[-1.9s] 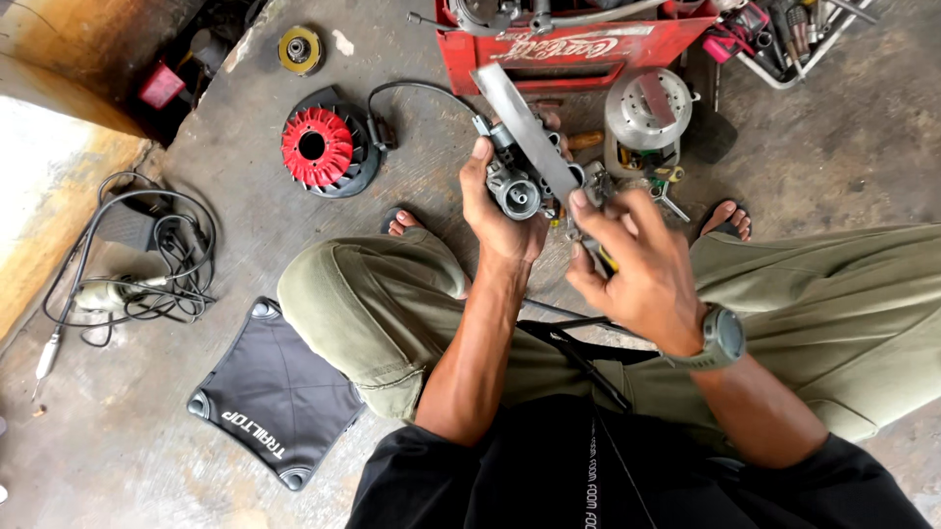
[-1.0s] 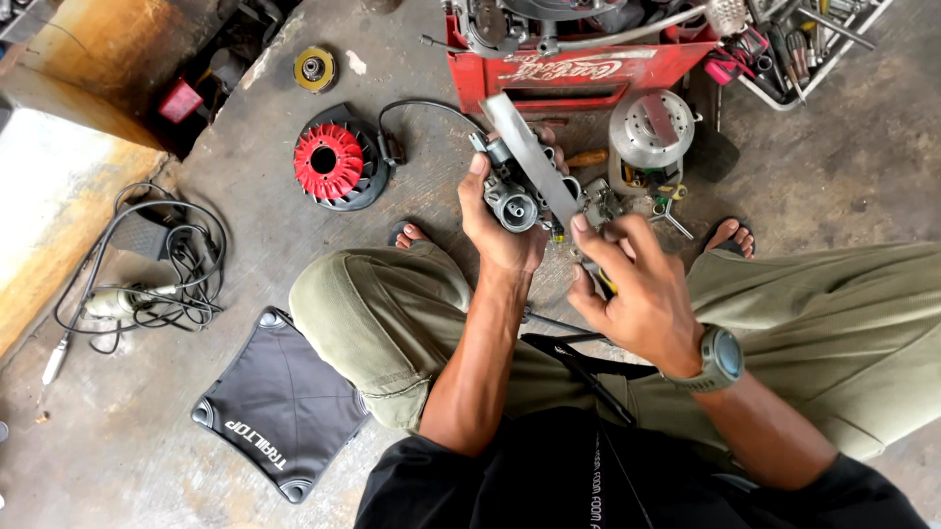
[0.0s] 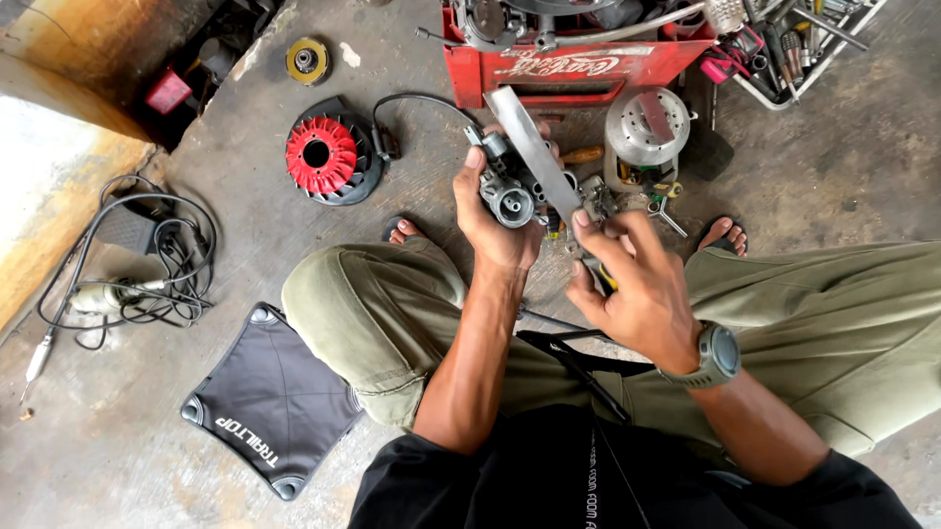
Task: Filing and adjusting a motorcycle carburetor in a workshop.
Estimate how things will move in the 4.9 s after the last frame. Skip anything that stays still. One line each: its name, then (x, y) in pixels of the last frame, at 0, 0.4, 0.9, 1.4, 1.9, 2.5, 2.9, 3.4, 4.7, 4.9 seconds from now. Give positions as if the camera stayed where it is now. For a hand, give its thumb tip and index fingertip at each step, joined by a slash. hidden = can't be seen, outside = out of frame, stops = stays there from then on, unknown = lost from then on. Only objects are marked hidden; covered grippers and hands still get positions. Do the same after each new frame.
flat metal file with black and yellow handle: (557, 187) (553, 167) (561, 161) (556, 169) (552, 158) (545, 156) (552, 155) (552, 161) (545, 162) (556, 162)

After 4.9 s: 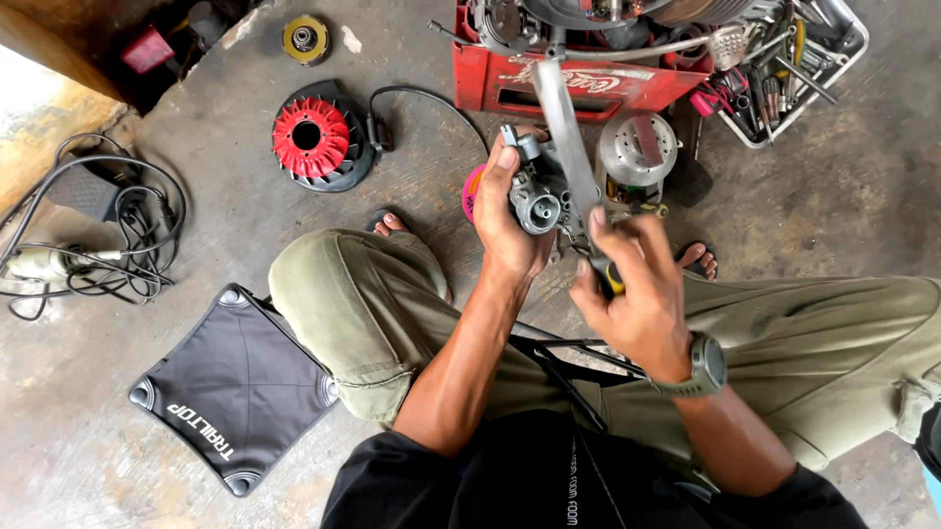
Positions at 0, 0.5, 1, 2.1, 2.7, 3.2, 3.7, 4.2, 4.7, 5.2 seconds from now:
flat metal file with black and yellow handle: (578, 166) (580, 150) (575, 176) (573, 162) (571, 177) (577, 171) (573, 154) (575, 185) (581, 151) (573, 175)

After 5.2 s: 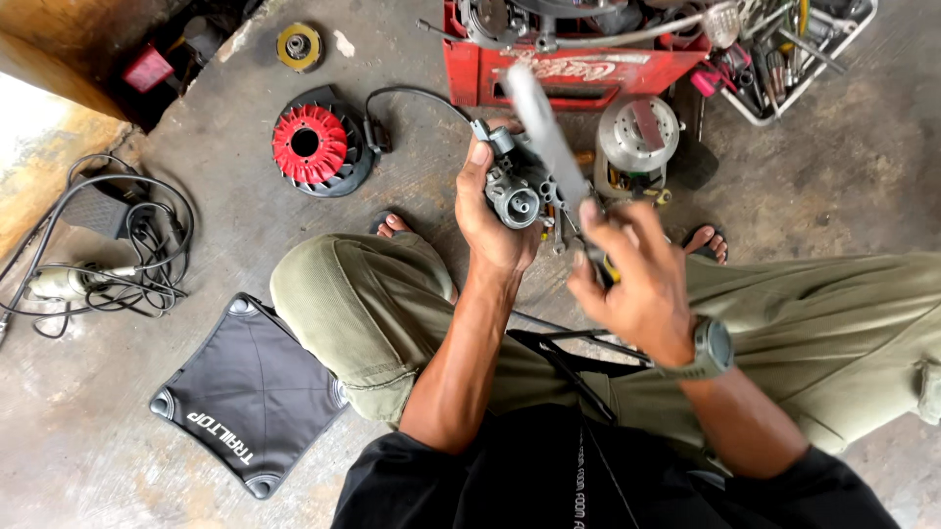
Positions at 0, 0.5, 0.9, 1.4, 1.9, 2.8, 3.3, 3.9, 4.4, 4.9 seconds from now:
grey metal carburetor: (525, 184) (530, 187) (519, 184) (528, 183) (528, 184) (549, 183) (541, 181) (532, 180) (541, 183) (532, 183)
flat metal file with black and yellow handle: (563, 168) (568, 164) (564, 194) (561, 147) (570, 172) (582, 145) (576, 152) (572, 173) (560, 138) (564, 181)
left hand: (487, 152)/(516, 129) (489, 154)/(519, 131) (484, 155)/(513, 131) (489, 154)/(519, 129) (488, 155)/(517, 134) (507, 153)/(535, 135) (498, 151)/(527, 132) stops
right hand: (584, 250)/(580, 213) (586, 254)/(581, 218) (581, 267)/(579, 234) (582, 243)/(578, 206) (586, 254)/(584, 215) (596, 239)/(595, 194) (592, 239)/(589, 195) (586, 253)/(587, 213) (576, 238)/(573, 193) (581, 259)/(580, 219)

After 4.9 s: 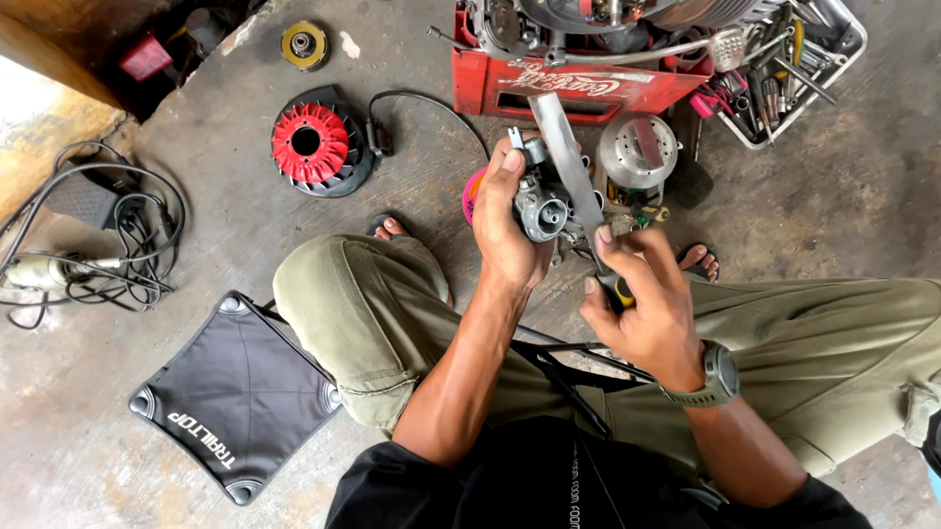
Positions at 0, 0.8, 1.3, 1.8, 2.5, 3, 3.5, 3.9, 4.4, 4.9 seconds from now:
flat metal file with black and yellow handle: (581, 194) (566, 167) (577, 191) (565, 165) (575, 155) (577, 181) (578, 167) (579, 185) (574, 152) (579, 188)
right hand: (592, 273)/(595, 233) (586, 261)/(586, 220) (591, 271)/(590, 228) (588, 259)/(583, 216) (591, 254)/(589, 212) (591, 261)/(591, 222) (593, 257)/(593, 216) (589, 263)/(592, 225) (590, 245)/(589, 203) (593, 262)/(592, 224)

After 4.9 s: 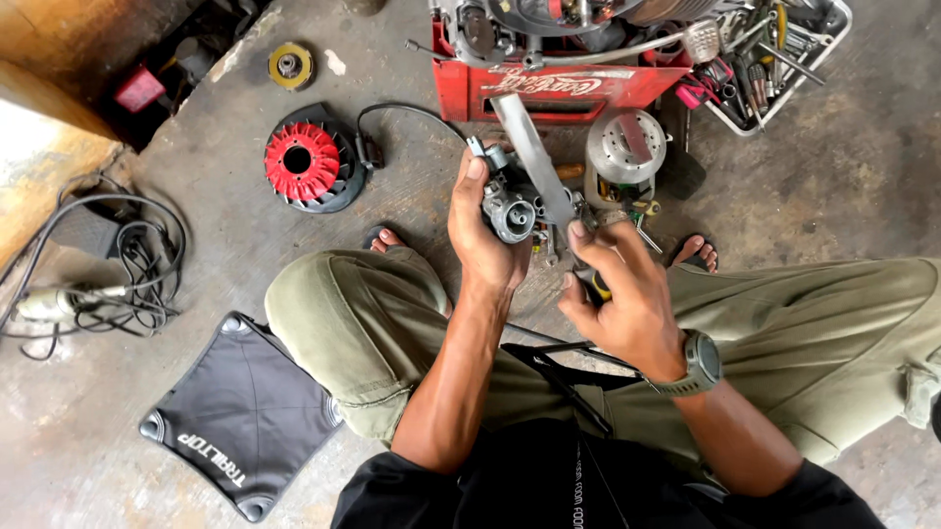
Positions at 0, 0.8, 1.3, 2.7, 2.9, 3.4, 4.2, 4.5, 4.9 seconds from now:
grey metal carburetor: (518, 198) (538, 204) (519, 197) (556, 214) (560, 214) (565, 232) (567, 202) stops
flat metal file with black and yellow handle: (553, 193) (560, 155) (554, 193) (739, 133) (732, 131) (704, 130) (637, 148) (622, 141) (692, 142)
left hand: (480, 169)/(508, 148) (496, 170)/(526, 150) (482, 171)/(507, 151) (508, 181)/(562, 169) (514, 187)/(565, 175) (523, 209)/(574, 190) (534, 167)/(563, 158) (538, 173)/(557, 153) (530, 166)/(564, 153)
right hand: (573, 265)/(568, 228) (576, 249)/(575, 210) (576, 268)/(573, 234) (700, 208)/(739, 161) (694, 209)/(731, 162) (667, 217)/(704, 171) (622, 259)/(599, 226) (616, 256)/(597, 228) (636, 218)/(639, 167)

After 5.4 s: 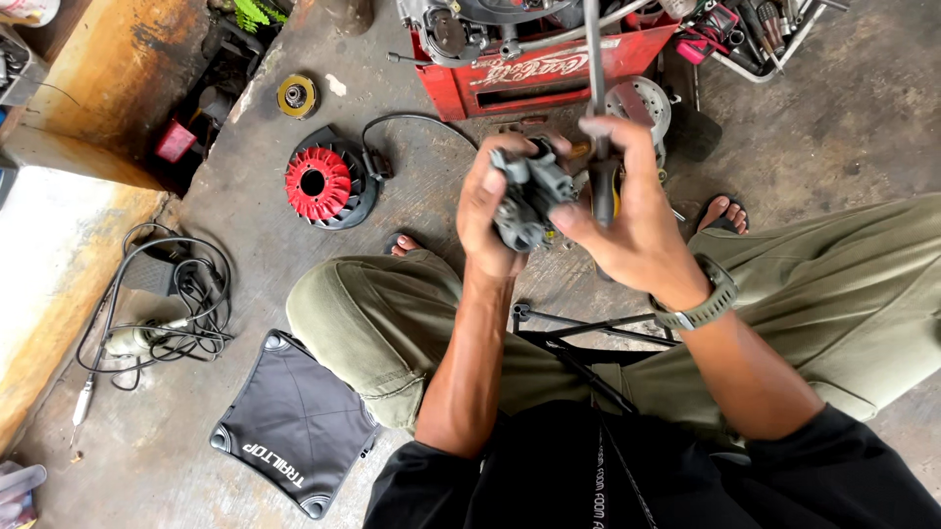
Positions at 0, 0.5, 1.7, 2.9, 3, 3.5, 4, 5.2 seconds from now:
grey metal carburetor: (532, 195) (531, 205) (509, 191) (529, 204) (527, 202) (527, 205) (528, 191) (514, 196)
flat metal file with black and yellow handle: (598, 100) (669, 122) (672, 122) (665, 108) (682, 106) (626, 114) (654, 108) (569, 128)
left hand: (499, 176)/(535, 148) (480, 221)/(515, 141) (441, 176)/(487, 123) (475, 155)/(539, 145) (481, 155)/(543, 152) (473, 154)/(550, 151) (463, 151)/(545, 141) (464, 193)/(496, 161)
right hand: (558, 206)/(588, 130) (625, 191)/(613, 190) (640, 193)/(624, 211) (597, 200)/(585, 177) (600, 198)/(590, 176) (538, 261)/(559, 182) (543, 251)/(570, 189) (559, 254)/(557, 215)

